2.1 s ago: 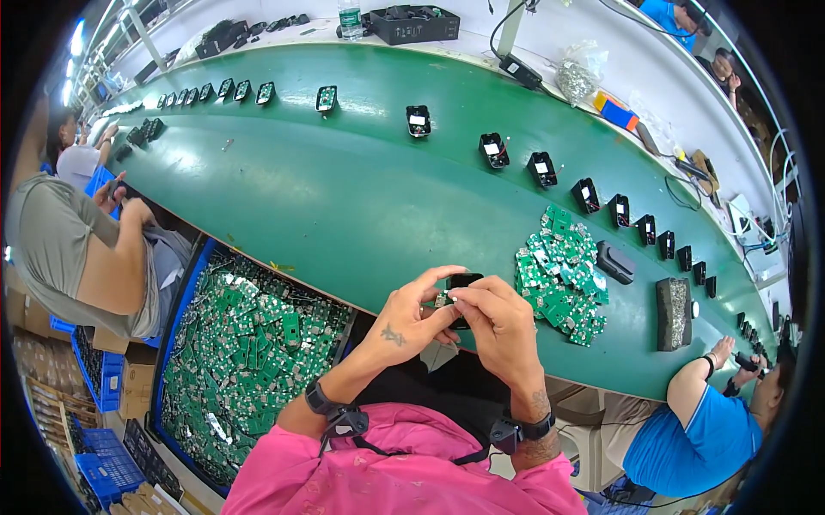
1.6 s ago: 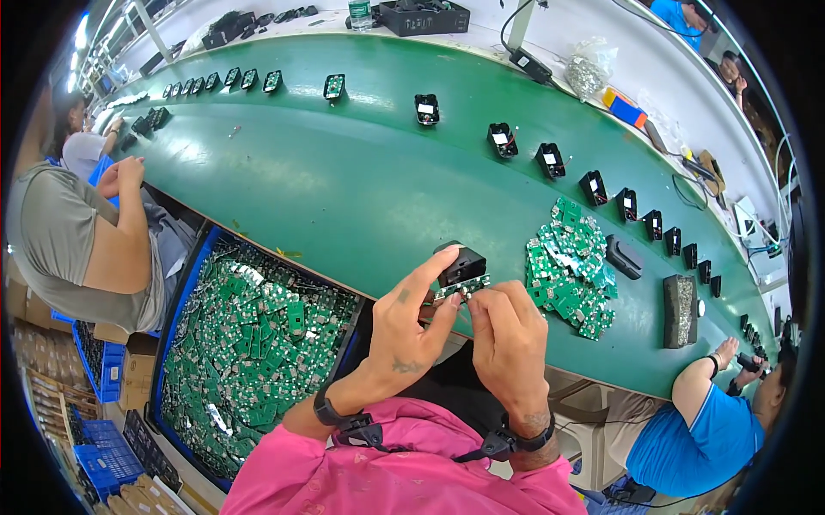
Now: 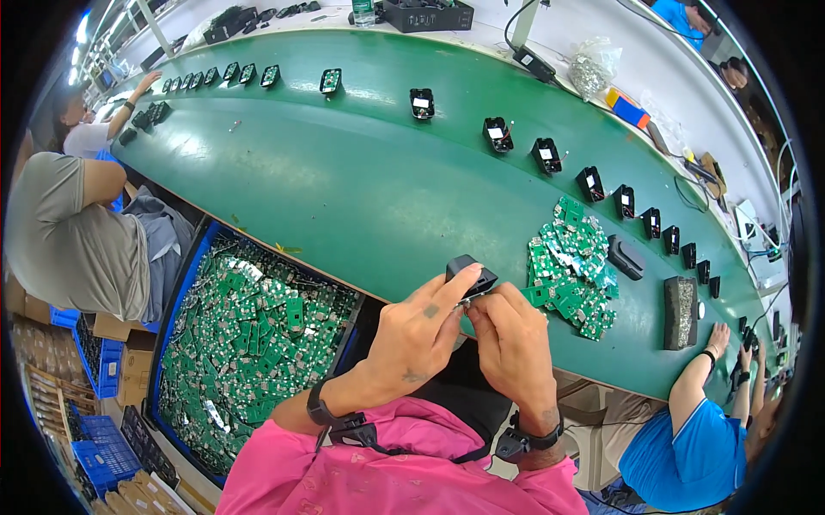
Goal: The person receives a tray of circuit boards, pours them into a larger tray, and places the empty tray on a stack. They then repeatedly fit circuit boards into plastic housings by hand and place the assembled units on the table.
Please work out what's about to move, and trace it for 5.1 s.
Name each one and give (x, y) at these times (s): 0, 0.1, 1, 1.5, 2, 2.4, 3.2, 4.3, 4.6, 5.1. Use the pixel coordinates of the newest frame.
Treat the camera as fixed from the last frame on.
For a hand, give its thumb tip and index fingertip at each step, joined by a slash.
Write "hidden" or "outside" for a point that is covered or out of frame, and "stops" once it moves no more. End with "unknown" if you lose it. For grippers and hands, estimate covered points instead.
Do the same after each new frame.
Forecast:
black plastic housing: (472, 276) (469, 276) (479, 308) (493, 318) (504, 310) (484, 330) (500, 324) (491, 305) (483, 292) (358, 121)
green circuit board: (474, 297) (472, 296) (473, 316) (500, 335) (499, 340) (490, 339) (500, 333) (491, 305) (481, 291) (356, 120)
left hand: (456, 308)/(473, 267) (454, 305)/(468, 264) (480, 333)/(482, 279) (486, 343)/(506, 290) (479, 334)/(505, 285) (469, 337)/(488, 298) (477, 334)/(496, 296) (478, 306)/(484, 281) (466, 289)/(474, 266) (347, 119)/(348, 113)
right hand: (475, 311)/(476, 308) (473, 309)/(475, 305) (486, 327)/(492, 328) (511, 330)/(510, 345) (503, 336)/(505, 342) (503, 332)/(500, 338) (507, 333)/(505, 335) (498, 304)/(500, 287) (489, 287)/(497, 264) (449, 301)/(457, 288)

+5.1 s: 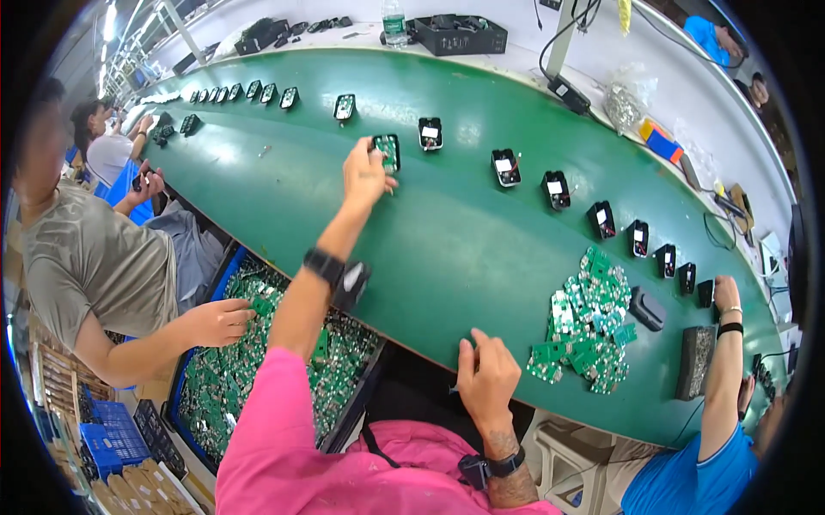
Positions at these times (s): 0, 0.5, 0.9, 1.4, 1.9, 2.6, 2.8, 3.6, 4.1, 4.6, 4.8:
black plastic housing: (387, 153) (382, 138) (377, 126) stops
green circuit board: (385, 152) (381, 136) (377, 124) stops
black plastic housing: (431, 134) (431, 134) (441, 143) (496, 294) (496, 294) (496, 294) (496, 294) (505, 316) (504, 321) (512, 336) (509, 339)
green circuit board: hidden hidden (543, 352) (545, 366) (468, 364) (495, 313) (496, 300) (490, 322) (498, 337) (499, 355) (497, 355)
left hand: (377, 150)/(377, 143) (402, 128)/(399, 86) (443, 160)/(445, 127) (484, 378)/(501, 302) (450, 369)/(458, 351) (435, 327)/(440, 300) (469, 297)/(484, 255) (486, 329)/(505, 291) (483, 342)/(501, 295) (480, 357)/(515, 320) (482, 359)/(516, 320)
right hand: (467, 344)/(475, 332) (467, 343)/(474, 338) (554, 364)/(570, 360) (548, 378)/(561, 379) (488, 372)/(494, 362) (511, 322)/(514, 323) (511, 306)/(509, 311) (494, 333)/(497, 327) (506, 353)/(508, 353) (508, 367)/(509, 360) (507, 369)/(507, 363)

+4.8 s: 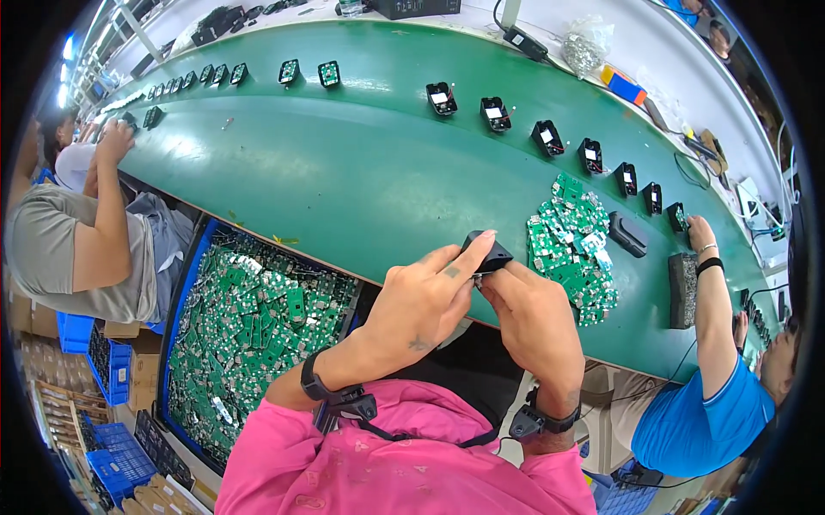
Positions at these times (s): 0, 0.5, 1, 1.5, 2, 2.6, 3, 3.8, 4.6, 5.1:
black plastic housing: (487, 252) (485, 260) (496, 257) (479, 271) (493, 271) (506, 291) (513, 293) (502, 292) (455, 211) (397, 112)
green circuit board: (478, 278) (479, 289) (495, 281) (476, 283) (491, 297) (497, 325) (503, 317) (501, 292) (452, 210) (395, 112)
left hand: (463, 284)/(492, 232) (466, 298)/(490, 240) (473, 291)/(499, 238) (465, 304)/(467, 238) (480, 313)/(488, 241) (491, 314)/(504, 254) (486, 305)/(514, 254) (485, 293)/(495, 259) (444, 206)/(450, 193) (390, 108)/(395, 106)
right hand: (491, 293)/(490, 287) (491, 299)/(493, 295) (494, 294)/(499, 298) (498, 287)/(499, 287) (513, 308)/(516, 312) (514, 308)/(510, 325) (509, 314)/(508, 319) (506, 295)/(514, 309) (468, 231)/(478, 217) (448, 272)/(455, 262)

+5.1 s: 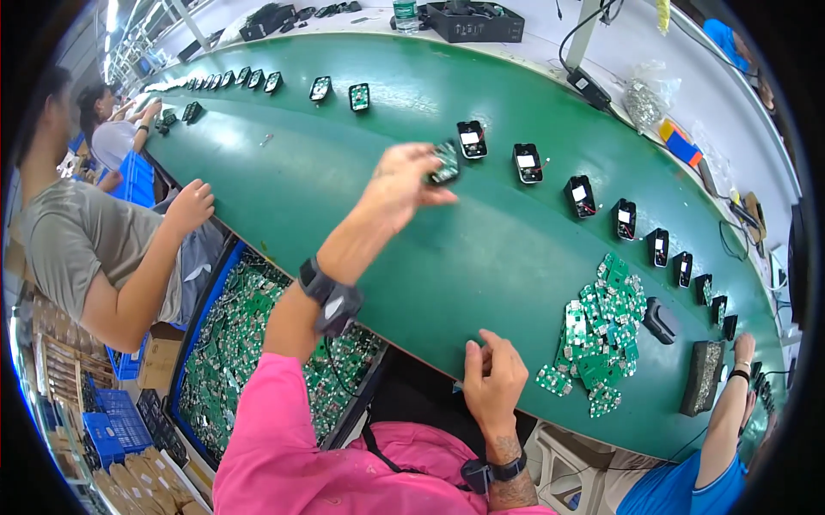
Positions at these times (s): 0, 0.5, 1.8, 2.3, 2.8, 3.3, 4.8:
black plastic housing: (442, 164) (455, 149) (405, 117) stops
green circuit board: (441, 162) (453, 148) (405, 115) stops
black plastic housing: (472, 139) (472, 139) (503, 326) (507, 321) (507, 321) (509, 317) (530, 351)
green circuit board: (554, 380) (554, 380) (524, 390) (502, 396) (544, 344) (511, 330) (524, 372)
left hand: (435, 156)/(440, 151) (446, 145)/(453, 141) (491, 359)/(528, 310) (498, 413)/(493, 420) (488, 372)/(485, 312) (492, 341)/(511, 284) (510, 378)/(525, 318)
right hand: (474, 344)/(483, 334) (479, 345)/(486, 337) (524, 409)/(544, 397) (495, 419)/(511, 412) (555, 354)/(542, 367) (522, 337)/(510, 351) (523, 391)/(527, 389)

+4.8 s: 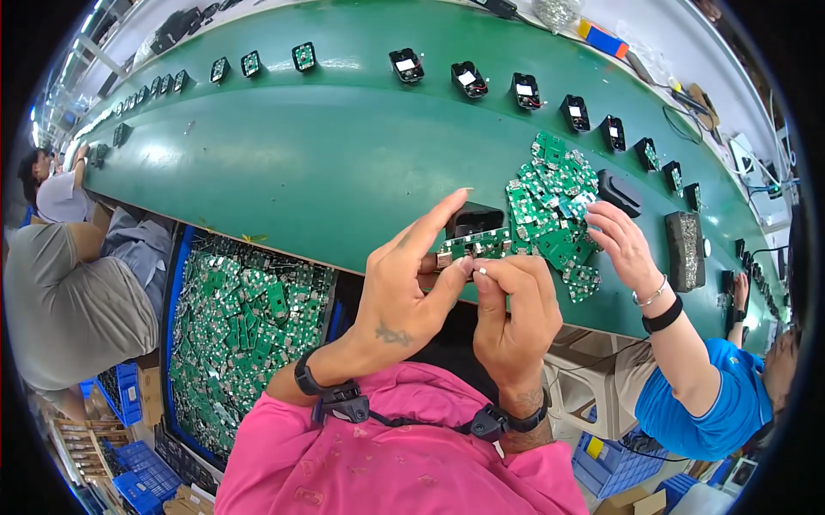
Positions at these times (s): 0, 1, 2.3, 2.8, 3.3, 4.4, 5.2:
black plastic housing: (473, 224) (489, 245) (473, 258) (482, 264) (486, 276) (496, 264) (493, 249)
green circuit board: (473, 247) (489, 279) (460, 284) (484, 291) (495, 290) (496, 265) (488, 243)
left hand: (462, 261)/(457, 191) (463, 284)/(493, 220) (463, 289)/(461, 224) (462, 290)/(469, 240) (467, 289)/(486, 242) (475, 263)/(482, 232) (470, 246)/(478, 214)
right hand: (478, 268)/(482, 264) (501, 288)/(503, 287) (458, 296)/(474, 288) (470, 293)/(477, 283) (506, 285)/(503, 291) (504, 265)/(508, 237) (493, 242)/(497, 210)

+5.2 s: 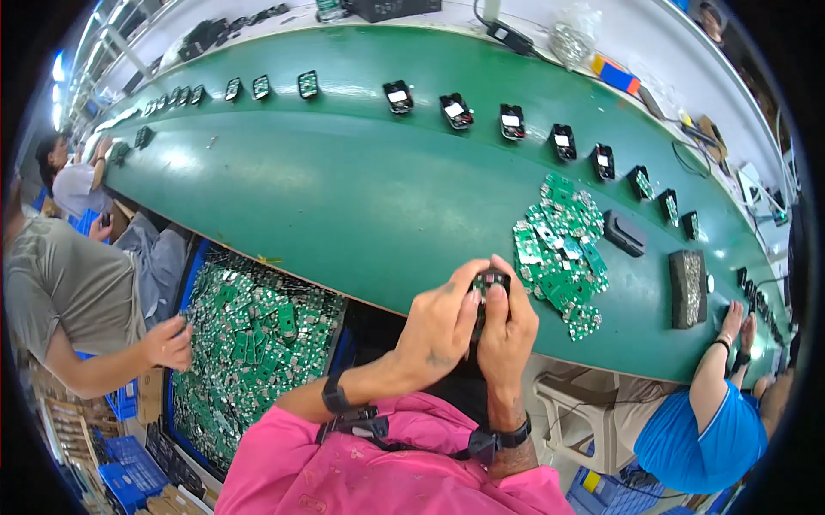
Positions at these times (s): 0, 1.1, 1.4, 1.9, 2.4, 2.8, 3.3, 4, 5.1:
black plastic housing: (491, 291) (345, 88) stops
green circuit board: (486, 286) (345, 87) stops
black plastic housing: (398, 97) (410, 101) (461, 237) (466, 258) (480, 265) (484, 275) (490, 280) (486, 297) (494, 308)
green circuit board: hidden hidden hidden (536, 256) (486, 286) (483, 279) (487, 288) (484, 306) (497, 325)
left hand: (472, 286)/(481, 256) (425, 130)/(409, 96) (459, 266)/(469, 206) (467, 294)/(476, 226) (478, 311)/(489, 234) (477, 298)/(492, 248) (484, 303)/(498, 257) (483, 318)/(489, 274) (475, 335)/(504, 285)
right hand: (494, 283)/(499, 252) (524, 263)/(537, 260) (526, 269)/(544, 261) (542, 278)/(553, 261) (503, 299)/(516, 272) (498, 298)/(512, 275) (492, 291)/(508, 276) (490, 309)/(494, 307) (506, 340)/(511, 336)

